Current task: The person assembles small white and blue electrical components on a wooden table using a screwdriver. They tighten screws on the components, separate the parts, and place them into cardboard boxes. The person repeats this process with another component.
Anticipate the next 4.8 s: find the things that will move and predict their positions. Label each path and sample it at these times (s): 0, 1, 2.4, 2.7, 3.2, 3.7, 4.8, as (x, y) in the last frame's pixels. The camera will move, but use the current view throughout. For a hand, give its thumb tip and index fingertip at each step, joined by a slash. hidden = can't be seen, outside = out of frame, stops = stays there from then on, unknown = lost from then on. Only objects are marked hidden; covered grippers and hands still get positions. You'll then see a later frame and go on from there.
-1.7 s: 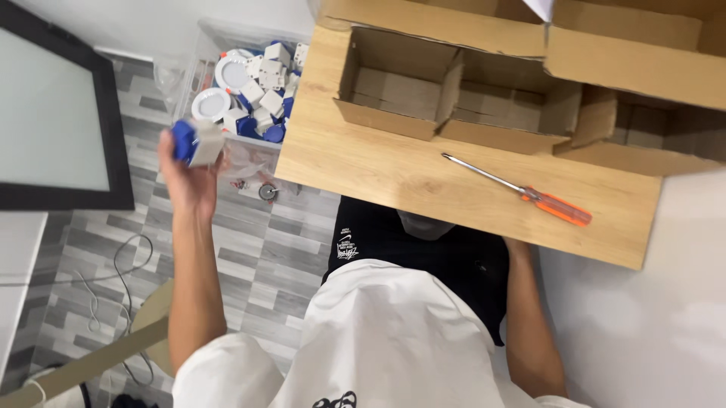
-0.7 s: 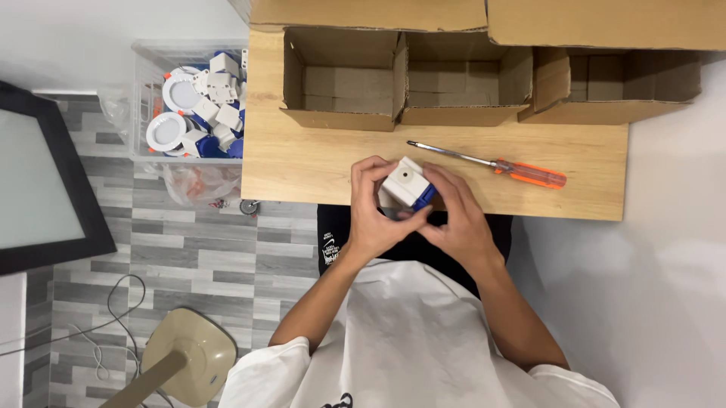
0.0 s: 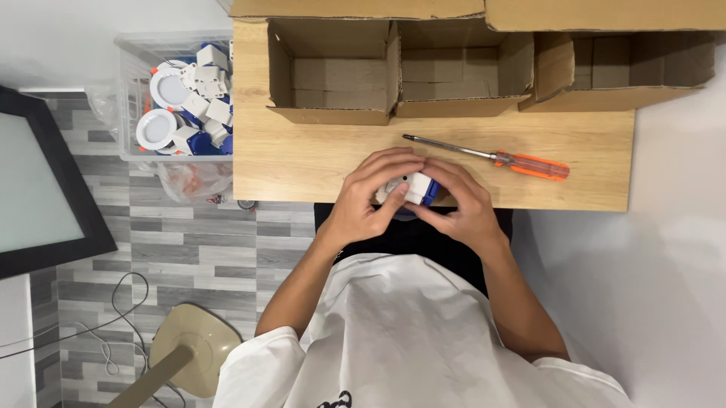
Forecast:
small round white cap: (382, 194) (379, 192) (385, 192) hidden hidden hidden (411, 51)
left hand: (406, 184)/(425, 164) (415, 187)/(414, 161) (421, 196)/(427, 183) (414, 188)/(425, 187) (417, 186)/(423, 181) (409, 187)/(423, 191) (420, 130)/(417, 116)

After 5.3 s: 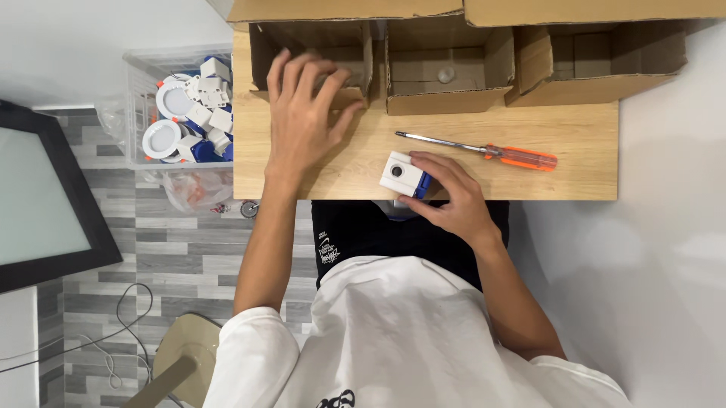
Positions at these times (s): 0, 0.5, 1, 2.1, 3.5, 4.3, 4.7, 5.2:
orange-handled screwdriver: (483, 150) (483, 150) (513, 161) (509, 206) (510, 206) (505, 205) stops
left hand: (365, 98)/(347, 74) (428, 203)/(424, 169) (422, 189)/(412, 151) (421, 189)/(407, 152) stops
right hand: (399, 197)/(413, 162) (499, 173)/(519, 145) (536, 176)/(554, 168) (549, 217)/(557, 207) (552, 217)/(557, 208) (534, 224)/(546, 212) (543, 209)/(543, 201) (547, 200)/(539, 200)

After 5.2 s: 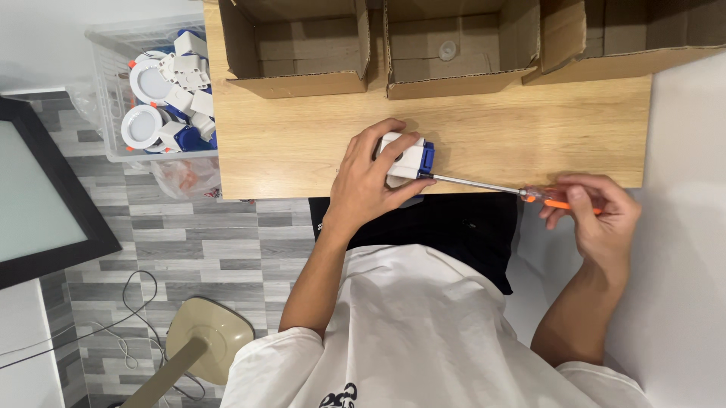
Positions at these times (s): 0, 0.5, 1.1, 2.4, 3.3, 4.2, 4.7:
right hand: (571, 185)/(561, 184) (579, 186)/(555, 187) (574, 188)/(560, 191) (566, 201)/(571, 193) (579, 190)/(564, 185) (559, 211)/(580, 197) (555, 212)/(579, 198)

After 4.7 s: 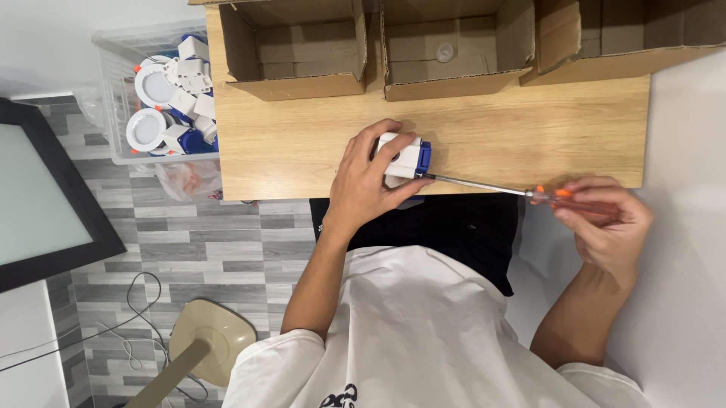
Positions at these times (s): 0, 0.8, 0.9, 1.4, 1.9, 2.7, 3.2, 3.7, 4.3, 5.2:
orange-handled screwdriver: (529, 194) (537, 202) (535, 204) (539, 202) (537, 198) (557, 183) (539, 192) (528, 192) (523, 193) (521, 194)
small metal screw: hidden (422, 183) (427, 191) (433, 187) (379, 139) (287, 57) hidden hidden hidden hidden
left hand: (431, 178)/(412, 137) (435, 201)/(421, 173) (439, 202)/(430, 188) (435, 195)/(432, 187) (327, 78)/(341, 80) (426, 185)/(414, 141) (427, 189)/(419, 158) stops
right hand: (555, 213)/(579, 199) (573, 220)/(587, 213) (572, 221)/(586, 212) (580, 220)/(592, 214) (574, 217)/(591, 210) (604, 203)/(614, 192) (592, 206)/(602, 195) (579, 202)/(586, 193) (573, 192)/(565, 196) (559, 206)/(567, 194)

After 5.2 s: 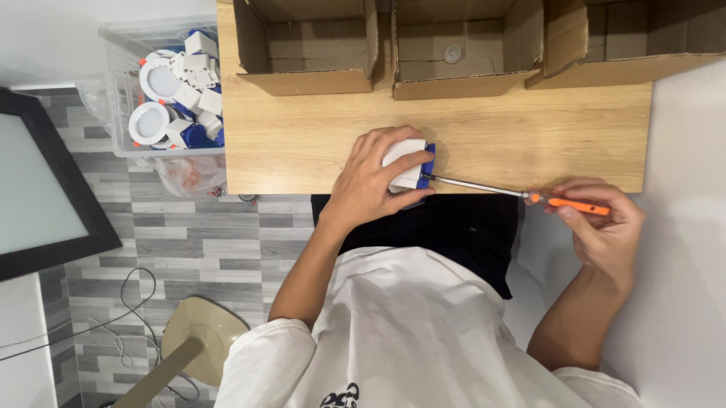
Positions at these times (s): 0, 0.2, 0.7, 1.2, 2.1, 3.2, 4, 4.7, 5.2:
orange-handled screwdriver: (524, 195) (525, 192) (525, 192) (525, 196) (525, 196) (529, 195) (531, 191) (536, 191) (537, 189)
left hand: (432, 189)/(429, 157) (432, 189)/(429, 157) (432, 189)/(428, 156) (433, 188)/(429, 156) (434, 188)/(430, 156) (421, 178)/(429, 158) (420, 180)/(429, 162) (423, 181)/(432, 161) (430, 178)/(431, 166)
right hand: (561, 208)/(570, 196) (563, 208)/(570, 186) (562, 207)/(578, 194) (570, 206)/(576, 199) (577, 189)/(565, 196) (578, 192)/(568, 195) (567, 207)/(584, 198) (566, 212)/(587, 205) (576, 203)/(587, 197)

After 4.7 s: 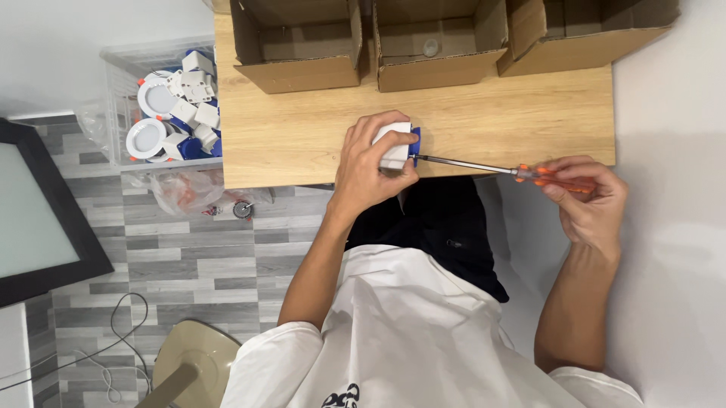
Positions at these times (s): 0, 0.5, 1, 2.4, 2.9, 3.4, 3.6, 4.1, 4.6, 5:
orange-handled screwdriver: (514, 171) (515, 170) (521, 174) (528, 171) (514, 180) (511, 183) stops
small metal screw: (414, 156) (411, 155) hidden (268, 60) stops
left hand: (407, 163)/(414, 142) (414, 159)/(413, 146) (404, 150)/(399, 151) (424, 166)/(409, 133) (420, 169)/(409, 152) (422, 170)/(411, 152) stops
right hand: (544, 188)/(561, 179) (551, 179)/(561, 172) (561, 185)/(569, 178) (577, 183)/(579, 174) (563, 187)/(565, 177) (563, 180)/(556, 178) (560, 174)/(541, 190) (550, 185)/(533, 185) (537, 200)/(544, 185) (549, 184)/(544, 175)

